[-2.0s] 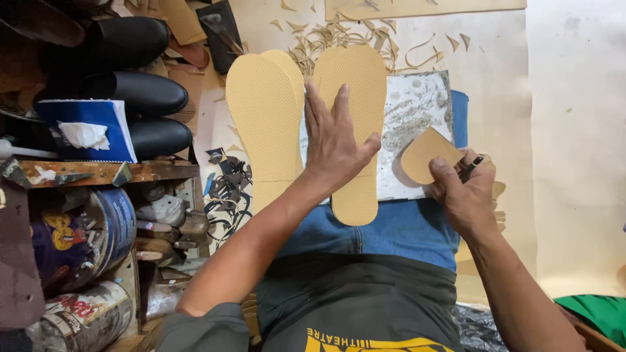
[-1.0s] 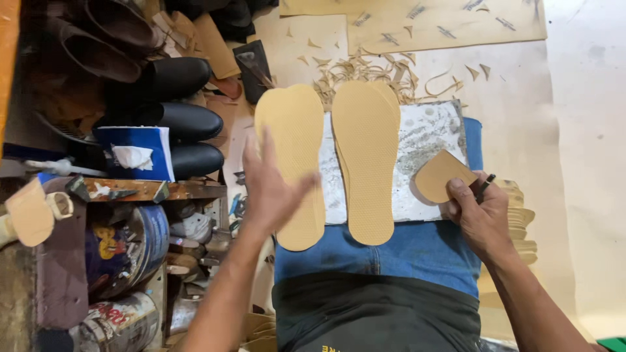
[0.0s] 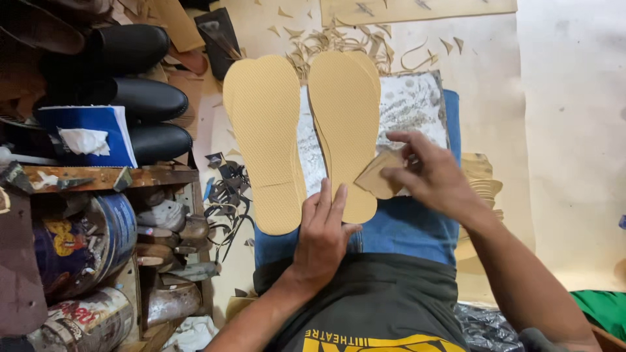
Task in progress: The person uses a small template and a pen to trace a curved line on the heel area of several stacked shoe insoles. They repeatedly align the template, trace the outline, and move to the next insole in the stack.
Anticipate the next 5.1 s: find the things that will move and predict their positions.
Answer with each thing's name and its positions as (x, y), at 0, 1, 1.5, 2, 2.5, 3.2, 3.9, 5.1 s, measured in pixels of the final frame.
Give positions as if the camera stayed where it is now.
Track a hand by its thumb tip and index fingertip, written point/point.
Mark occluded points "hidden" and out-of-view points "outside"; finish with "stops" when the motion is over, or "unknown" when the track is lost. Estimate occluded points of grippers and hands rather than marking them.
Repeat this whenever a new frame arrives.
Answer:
small brown heel template: (379, 174) (354, 197) (354, 197) (356, 198) (355, 198) (354, 198) (349, 198) (356, 196)
black pen: (397, 192) (403, 185) (400, 188) (405, 214) (403, 208) (401, 199) (372, 181) hidden
left hand: (365, 226)/(344, 185) (350, 222)/(344, 201) (351, 220)/(345, 199) (352, 220)/(348, 197) (351, 219)/(349, 195) (347, 217)/(351, 194) (356, 221)/(372, 202) (346, 221)/(360, 201)
right hand: (382, 176)/(384, 139) (360, 194)/(368, 171) (362, 193)/(369, 171) (372, 210)/(380, 183) (375, 210)/(378, 193) (366, 206)/(372, 175) (364, 183)/(357, 173) (405, 166)/(406, 180)

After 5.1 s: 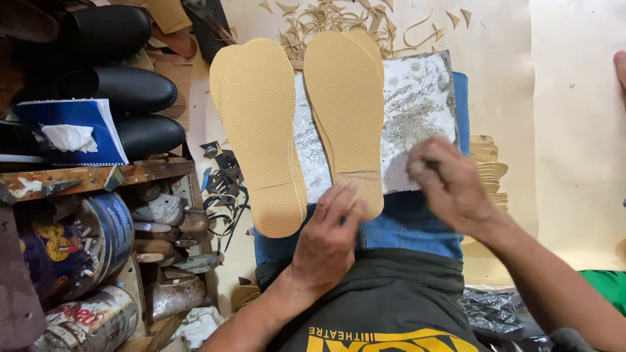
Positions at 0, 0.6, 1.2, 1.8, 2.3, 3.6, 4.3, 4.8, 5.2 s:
small brown heel template: (360, 195) (405, 161) (426, 140) (426, 140) (435, 130) (357, 200) (355, 193) stops
black pen: hidden (466, 156) (479, 151) (480, 152) (489, 142) (404, 184) (400, 172) (398, 176) (401, 206)
tan textured insole: (348, 125) (348, 125) (348, 128) (264, 144) (258, 139) stops
left hand: (349, 221)/(365, 200) (381, 223)/(343, 177) (377, 203)/(349, 143) (312, 215)/(241, 177) (361, 235)/(344, 214) (350, 220)/(342, 207) (351, 219)/(342, 189) stops
right hand: (414, 164)/(414, 178) (421, 159)/(424, 146) (441, 143)/(448, 144) (443, 145)/(446, 143) (455, 126)/(460, 130) (376, 191)/(377, 167) (369, 184)/(370, 162) (365, 187)/(369, 165) (373, 206)/(380, 175)

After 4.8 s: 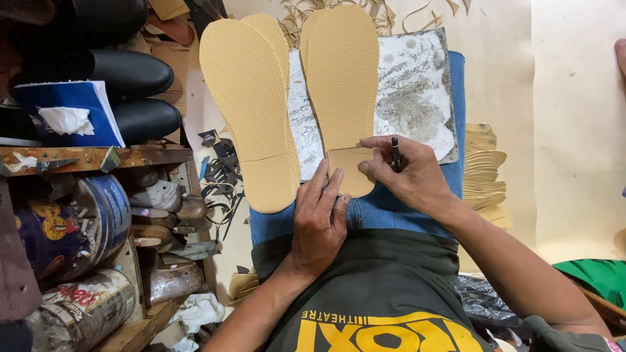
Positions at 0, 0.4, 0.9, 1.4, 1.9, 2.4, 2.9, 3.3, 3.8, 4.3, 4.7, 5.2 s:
small brown heel template: (351, 172) (351, 170) (351, 171) (353, 170) (352, 170) (354, 171) (349, 172) (349, 174) (349, 172) (356, 171) (395, 135) (431, 114)
black pen: (395, 154) (398, 184) (390, 188) (399, 183) (385, 182) (391, 178) (372, 151) (363, 150) (368, 147) (385, 149) (428, 140) (477, 128)
tan textured insole: (344, 102) (344, 102) (344, 102) (344, 102) (344, 102) (344, 102) (344, 102) (344, 102) (344, 102) (344, 102) (344, 102) (356, 96)
left hand: (346, 193)/(342, 167) (344, 193)/(341, 166) (345, 192)/(341, 166) (351, 196)/(343, 170) (350, 193)/(344, 168) (350, 184)/(348, 168) (368, 193)/(361, 165) (368, 186)/(363, 167) (369, 185)/(364, 164) (356, 188)/(356, 173) (341, 106)/(323, 74) (354, 72)/(321, 27)
right hand: (362, 166)/(366, 144) (370, 185)/(377, 153) (368, 189)/(374, 160) (368, 187)/(378, 150) (369, 186)/(373, 148) (369, 192)/(372, 150) (364, 154)/(356, 146) (351, 151)/(341, 146) (358, 151)/(346, 146) (371, 163)/(373, 141) (401, 135)/(408, 132) (442, 114)/(446, 116)

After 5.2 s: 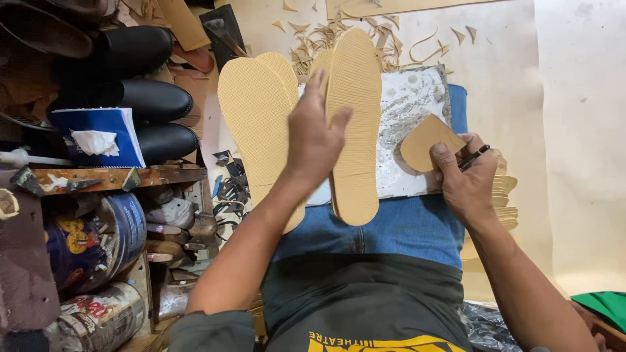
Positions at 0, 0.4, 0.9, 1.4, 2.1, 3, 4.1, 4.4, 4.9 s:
small brown heel template: (428, 144) (400, 162) (356, 199) (369, 184) (359, 196) stops
black pen: (472, 158) (457, 162) (402, 214) (431, 166) (404, 176) (402, 179) (411, 211) stops
tan textured insole: (354, 127) (264, 142) (264, 148) stops
left hand: (351, 107)/(321, 67) (254, 134)/(197, 96) (359, 223)/(350, 205) (352, 230)/(330, 199) (359, 220)/(341, 194) (361, 221)/(348, 198) (359, 218)/(350, 197) (361, 217)/(352, 199) (366, 218)/(357, 185)
right hand: (438, 144)/(443, 146) (408, 162)/(423, 133) (358, 217)/(365, 192) (382, 178)/(386, 161) (367, 189)/(372, 169) (365, 189)/(370, 168) (378, 211)/(386, 177) stops

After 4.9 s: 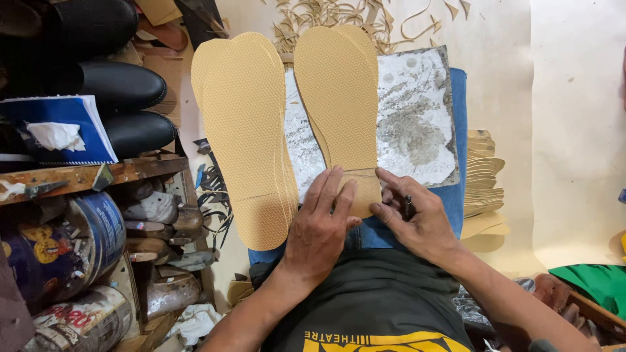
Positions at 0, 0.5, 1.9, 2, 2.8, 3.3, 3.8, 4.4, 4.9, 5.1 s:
small brown heel template: (358, 193) (359, 193) (357, 193) (355, 195) (358, 192) (373, 189) (439, 134) (438, 138) (432, 134) (436, 133)
black pen: (407, 207) (451, 169) (384, 173) (371, 182) (387, 176) (418, 175) (474, 148) (480, 149) (475, 141) (479, 143)
tan textured insole: (342, 121) (342, 121) (342, 121) (342, 121) (342, 121) (342, 121) (345, 124) (357, 155) (330, 102) (343, 119)
left hand: (363, 215)/(354, 181) (365, 213)/(362, 189) (363, 212)/(362, 190) (364, 210)/(362, 192) (323, 227)/(324, 211) (364, 218)/(341, 179) (358, 191)/(320, 152) (358, 225)/(353, 157) (327, 156)/(303, 99) (343, 156)/(307, 103)
right hand: (375, 206)/(380, 169) (429, 159)/(407, 166) (381, 174)/(372, 171) (359, 184)/(349, 178) (361, 219)/(373, 168) (387, 196)/(388, 163) (450, 136)/(450, 138) (444, 140)/(455, 136) (441, 136)/(450, 131) (446, 136)/(454, 142)

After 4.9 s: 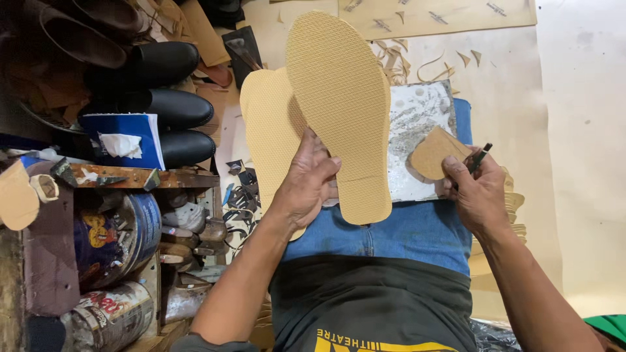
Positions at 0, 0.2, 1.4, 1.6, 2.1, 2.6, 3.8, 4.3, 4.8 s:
small brown heel template: (437, 154) (440, 153) (369, 198) (368, 198) (368, 199) (366, 199) (362, 199) (368, 199) (422, 166)
black pen: (475, 160) (479, 161) (418, 192) (413, 201) (399, 217) (395, 218) (379, 188) (388, 187) (465, 171)
tan textured insole: (347, 122) (358, 137) (356, 141) stops
left hand: (342, 160)/(325, 116) (356, 163)/(328, 120) (368, 216)/(355, 186) (367, 220)/(359, 194) (361, 217)/(358, 193) (365, 220)/(357, 195) (368, 215)/(355, 193) (347, 217)/(341, 188) (388, 204)/(353, 159)
right hand: (445, 156)/(453, 152) (449, 156)/(457, 161) (382, 198)/(393, 182) (381, 203)/(391, 185) (380, 219)/(387, 194) (378, 221)/(382, 193) (368, 187)/(360, 182) (363, 222)/(377, 175) (428, 167)/(436, 165)

